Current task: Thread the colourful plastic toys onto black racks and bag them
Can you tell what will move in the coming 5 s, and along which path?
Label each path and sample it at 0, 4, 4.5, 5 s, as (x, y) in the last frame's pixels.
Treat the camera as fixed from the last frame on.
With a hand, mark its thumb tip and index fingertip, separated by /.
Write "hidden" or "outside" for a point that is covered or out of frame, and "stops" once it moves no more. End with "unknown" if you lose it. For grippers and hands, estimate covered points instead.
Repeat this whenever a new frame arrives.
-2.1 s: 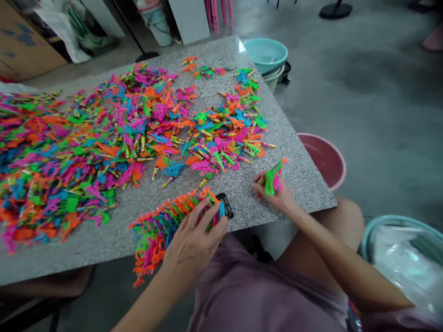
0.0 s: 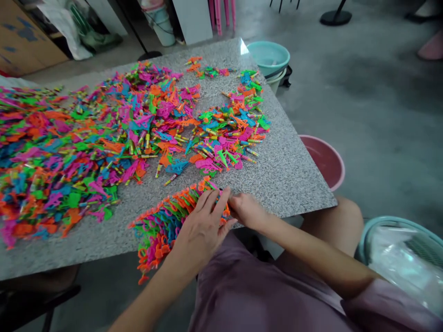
black rack full of colourful toys: (173, 227) (281, 186) stops
clear plastic bag: hidden (380, 273) (353, 264) outside
left hand: (234, 218)/(230, 193) (379, 277)/(349, 268) (402, 275)/(361, 252) (442, 290)/(411, 282)

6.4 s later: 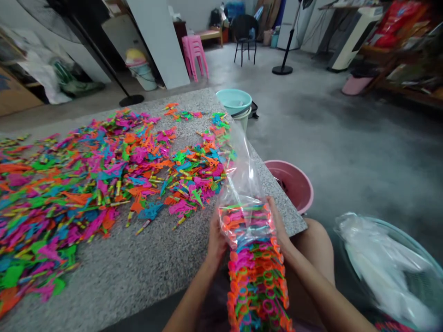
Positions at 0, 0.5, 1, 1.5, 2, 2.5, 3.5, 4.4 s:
black rack full of colourful toys: (255, 267) outside (260, 328) (266, 309) (271, 311) (272, 326) (281, 331) outside
clear plastic bag: (242, 184) (249, 211) (248, 243) (255, 224) (270, 238) (265, 246) (282, 251) (251, 309)
right hand: (261, 205)/(259, 205) (285, 241)/(282, 237) (280, 287)/(272, 284) (291, 278)/(280, 271) (308, 325)/(296, 315) (309, 314)/(297, 303) (322, 322)/(317, 316) (287, 290)/(285, 288)

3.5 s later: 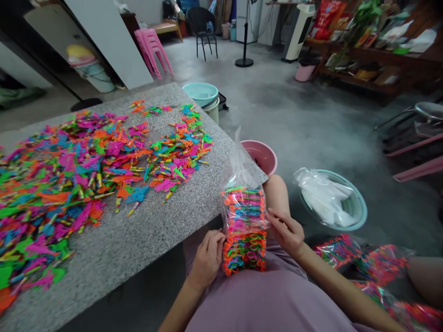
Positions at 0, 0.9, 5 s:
black rack full of colourful toys: (244, 230) (230, 230) hidden
clear plastic bag: (243, 189) (215, 206) hidden
left hand: (222, 240)/(226, 239) (181, 220)/(186, 222) (190, 205)/(175, 198)
right hand: (272, 223)/(266, 217) (235, 190)/(235, 191) unknown

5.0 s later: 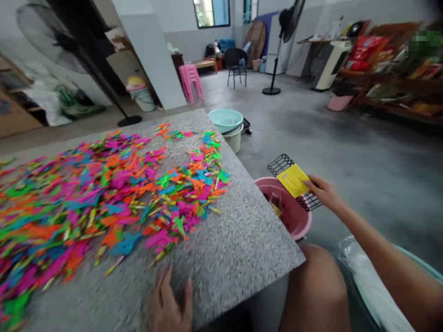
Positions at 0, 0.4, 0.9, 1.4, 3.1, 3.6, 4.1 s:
black rack with yellow label: hidden (221, 267) (225, 267) (190, 284) (196, 277) (197, 277) (193, 282)
green and pink toy gun pair: hidden hidden hidden (184, 227) (178, 300) (152, 313) (153, 318)
left hand: (189, 283)/(171, 266) (224, 291)/(219, 263) (221, 292)/(214, 268) (175, 308)/(173, 288) unknown

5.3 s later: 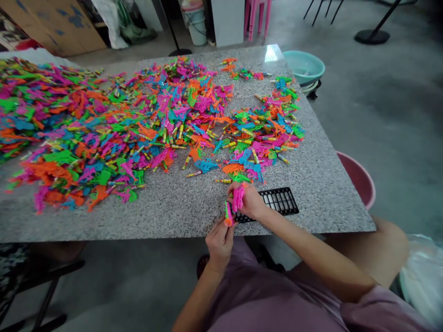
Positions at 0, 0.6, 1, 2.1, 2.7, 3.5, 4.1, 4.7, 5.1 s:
black rack with yellow label: (266, 205) (266, 205) (266, 205) (263, 204) (267, 206) (269, 207) (279, 216) stops
green and pink toy gun pair: (228, 213) (230, 215) (230, 217) (231, 213) (233, 216) (232, 217) (239, 221) stops
pink plastic toy gun: (238, 197) (250, 187) (237, 201) (233, 215) (235, 215) (234, 217) (241, 220) stops
blue and pink toy gun pair: hidden hidden (254, 171) (270, 180) (249, 219) (239, 222) (245, 226) (244, 228) (243, 230)
green plastic toy gun: (240, 178) (240, 178) (240, 178) (240, 178) (240, 178) (271, 177) (296, 177) (247, 200) (243, 212)
orange plastic toy gun: hidden hidden hidden hidden hidden (245, 174) (265, 177) stops
left hand: (234, 224)/(234, 219) (232, 225)/(236, 220) (234, 225)/(238, 221) (241, 212)/(240, 195) (242, 215)/(238, 191) (246, 223)/(242, 193) (252, 229)/(249, 197) (253, 231)/(247, 195) (249, 227)/(242, 195)
right hand: (230, 199)/(228, 196) (234, 193)/(232, 192) (232, 200)/(230, 196) (261, 193)/(260, 192) (245, 228)/(244, 225) (249, 185)/(246, 184) (306, 180)/(301, 184) (244, 203)/(240, 198) (246, 208)/(239, 199)

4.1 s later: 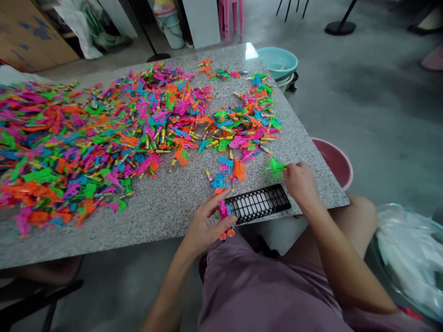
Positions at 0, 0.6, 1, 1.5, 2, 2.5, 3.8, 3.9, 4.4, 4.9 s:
black rack with yellow label: (258, 204) (259, 203) (258, 204) (251, 205) (250, 199) (251, 195) (260, 203) (260, 203) (258, 200) (253, 200)
green and pink toy gun pair: (221, 213) (220, 213) (219, 213) (217, 212) (214, 209) (215, 204) (221, 209) (221, 209) (221, 207) (215, 209)
pink plastic toy gun: (224, 213) (223, 212) (221, 212) (219, 211) (216, 208) (217, 204) (223, 208) (224, 208) (223, 206) (217, 208)
green plastic toy gun: (276, 167) (232, 195) (230, 206) (224, 208) (221, 206) (221, 200) (229, 201) (230, 201) (229, 201) (224, 202)
blue plastic toy gun: (226, 165) (226, 165) (226, 165) (226, 165) (235, 190) (243, 212) (249, 202) (249, 201) (249, 199) (238, 195)
orange plastic toy gun: (239, 171) (239, 171) (239, 171) (239, 171) (239, 171) (239, 171) (261, 176) (266, 181) (308, 165) (295, 169)
left hand: (234, 218)/(230, 191) (235, 221)/(228, 189) (231, 218)/(223, 189) (230, 219)/(231, 204) (228, 216)/(228, 200) (229, 214)/(227, 197) (236, 219)/(235, 201) (237, 218)/(236, 200) (235, 215)/(233, 198) (229, 217)/(228, 202)
right hand: (283, 169)/(280, 173) (229, 198)/(226, 193) (233, 202)/(225, 195) (241, 192)/(229, 188) (218, 164)/(216, 167) (234, 218)/(234, 216) (256, 196)/(259, 187) (256, 199)/(258, 194) (299, 181)/(298, 173) (257, 149)/(254, 141)

